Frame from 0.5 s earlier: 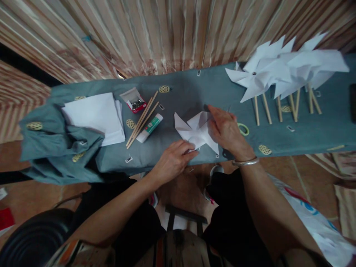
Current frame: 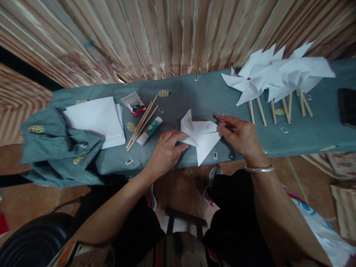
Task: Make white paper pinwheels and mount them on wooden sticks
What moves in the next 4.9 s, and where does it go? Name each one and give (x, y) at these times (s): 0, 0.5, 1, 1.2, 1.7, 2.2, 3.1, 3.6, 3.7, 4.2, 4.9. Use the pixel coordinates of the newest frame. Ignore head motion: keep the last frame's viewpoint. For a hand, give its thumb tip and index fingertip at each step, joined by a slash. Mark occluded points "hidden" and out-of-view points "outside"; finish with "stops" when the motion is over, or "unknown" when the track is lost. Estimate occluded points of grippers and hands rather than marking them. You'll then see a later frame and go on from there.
white paper pinwheel: (198, 135) (199, 133) (198, 132) (196, 131) (194, 128) stops
left hand: (183, 147)/(188, 147) (197, 158)/(196, 150) (194, 150)/(193, 148) (193, 150)/(192, 148) (194, 153)/(200, 145) (196, 154)/(202, 150) (197, 154)/(200, 148) stops
right hand: (220, 126)/(217, 118) (216, 142)/(217, 132) (223, 140)/(214, 133) (213, 142)/(208, 137) (202, 137)/(200, 135) (202, 138)/(198, 133) (200, 138)/(195, 134) (198, 138)/(194, 136) (198, 138)/(194, 136) (200, 141)/(190, 134) (203, 142)/(192, 132)

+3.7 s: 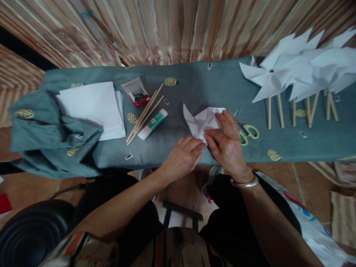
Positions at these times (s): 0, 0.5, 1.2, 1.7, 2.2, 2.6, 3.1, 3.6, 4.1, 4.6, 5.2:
left hand: (202, 153)/(206, 147) (202, 153)/(206, 146) (201, 153)/(206, 146) (200, 150)/(203, 144) (195, 151)/(203, 143) (202, 153)/(206, 142) (203, 152)/(206, 143) (204, 153)/(205, 144) (204, 152)/(206, 143) (204, 152)/(206, 143) (206, 147)/(206, 139)
right hand: (206, 137)/(201, 133) (208, 140)/(197, 130) (210, 141)/(200, 129) (208, 138)/(199, 131) (208, 136)/(199, 131) (209, 138)/(199, 130) (215, 138)/(205, 129) (208, 136)/(200, 133) (215, 137)/(204, 126) (214, 143)/(205, 132) (211, 144)/(205, 139)

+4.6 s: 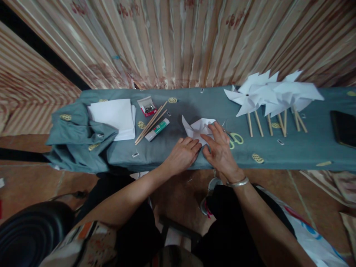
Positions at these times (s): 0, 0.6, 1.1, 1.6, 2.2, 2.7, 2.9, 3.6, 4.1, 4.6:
white paper pinwheel: (197, 130) (198, 130) (198, 131) (196, 138) (193, 139) (191, 139) (190, 139) (178, 122) (137, 94) (113, 90)
left hand: (199, 153)/(201, 146) (199, 149)/(201, 143) (186, 137)/(187, 132) (190, 139)/(193, 139) (196, 143)/(189, 145) (194, 142)/(192, 137) (194, 142)/(191, 137) (180, 125)/(175, 122) (141, 98)/(137, 95) (119, 94)/(114, 89)
right hand: (207, 146)/(199, 137) (204, 146)/(200, 142) (207, 141)/(201, 141) (205, 149)/(200, 147) (202, 154)/(195, 150) (199, 155)/(192, 151) (199, 156)/(191, 150) (215, 138)/(211, 125) (201, 129)/(197, 121) (181, 134)/(178, 131)

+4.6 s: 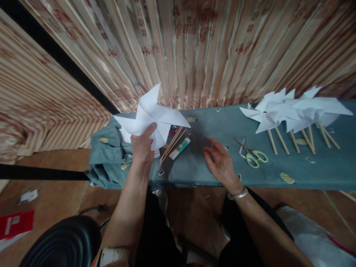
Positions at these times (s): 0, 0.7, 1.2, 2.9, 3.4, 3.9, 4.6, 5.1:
white paper pinwheel: (153, 120) (139, 121) (136, 121) (138, 124) (138, 124) (137, 123) (149, 124) (191, 132)
left hand: (158, 124)/(152, 119) (142, 125)/(137, 121) (138, 125)/(135, 122) (139, 125)/(138, 122) (139, 126)/(137, 122) (138, 125)/(138, 121) (151, 127)/(149, 122) (196, 135)/(190, 134)
right hand: (206, 152)/(202, 150) (181, 137)/(177, 136) (172, 129)/(169, 128) (168, 128)/(163, 129) (169, 129)/(166, 127) unknown

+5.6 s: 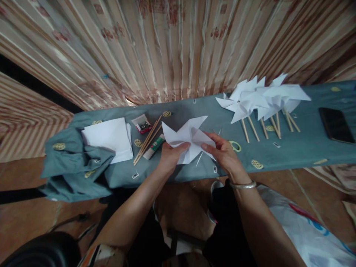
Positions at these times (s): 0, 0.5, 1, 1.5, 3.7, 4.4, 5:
white paper pinwheel: (190, 141) (196, 142) (197, 142) (197, 142) (128, 123) (145, 125) (164, 135)
wooden stick: (149, 143) (149, 143) (149, 143) (149, 143) (168, 132) (209, 141) (223, 130)
left hand: (192, 142)/(187, 139) (198, 144)/(194, 141) (199, 144)/(194, 142) (199, 144)/(194, 142) (130, 123)/(128, 121) (147, 126)/(144, 125) (168, 136)/(163, 135)
right hand: (201, 145)/(199, 135) (199, 147)/(200, 137) (200, 146)/(201, 138) (199, 147)/(201, 138) (178, 130)/(177, 133) (211, 140)/(211, 140) (224, 127)/(222, 133)

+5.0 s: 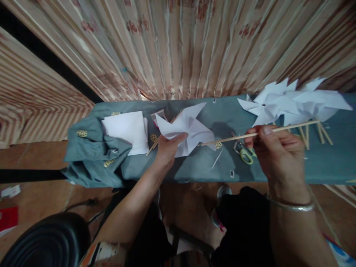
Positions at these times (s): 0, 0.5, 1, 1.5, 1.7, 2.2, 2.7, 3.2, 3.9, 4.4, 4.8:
white paper pinwheel: (186, 132) (199, 137) (202, 139) (203, 140) (203, 141) (204, 140) (204, 140) (206, 143) (203, 140) (154, 113) (138, 110)
wooden stick: (260, 133) (264, 134) (262, 135) (260, 137) (261, 138) (265, 137) (263, 137) (260, 139) (257, 140) (233, 131) (180, 128)
left hand: (190, 133)/(184, 131) (202, 139)/(196, 134) (205, 141)/(200, 137) (205, 143)/(201, 138) (205, 143)/(201, 138) (206, 143)/(202, 139) (206, 142)/(202, 139) (208, 145)/(203, 140) (205, 143)/(200, 138) (159, 115)/(153, 109) (142, 112)/(135, 106)
right hand: (260, 129)/(256, 136) (259, 130)/(253, 135) (260, 131)/(257, 139) (259, 133)/(255, 139) (259, 134)/(256, 140) (261, 134)/(259, 137) (259, 134)/(258, 137) (254, 137)/(252, 142) (251, 136)/(249, 142) (226, 133)/(222, 128) (180, 136)/(177, 135)

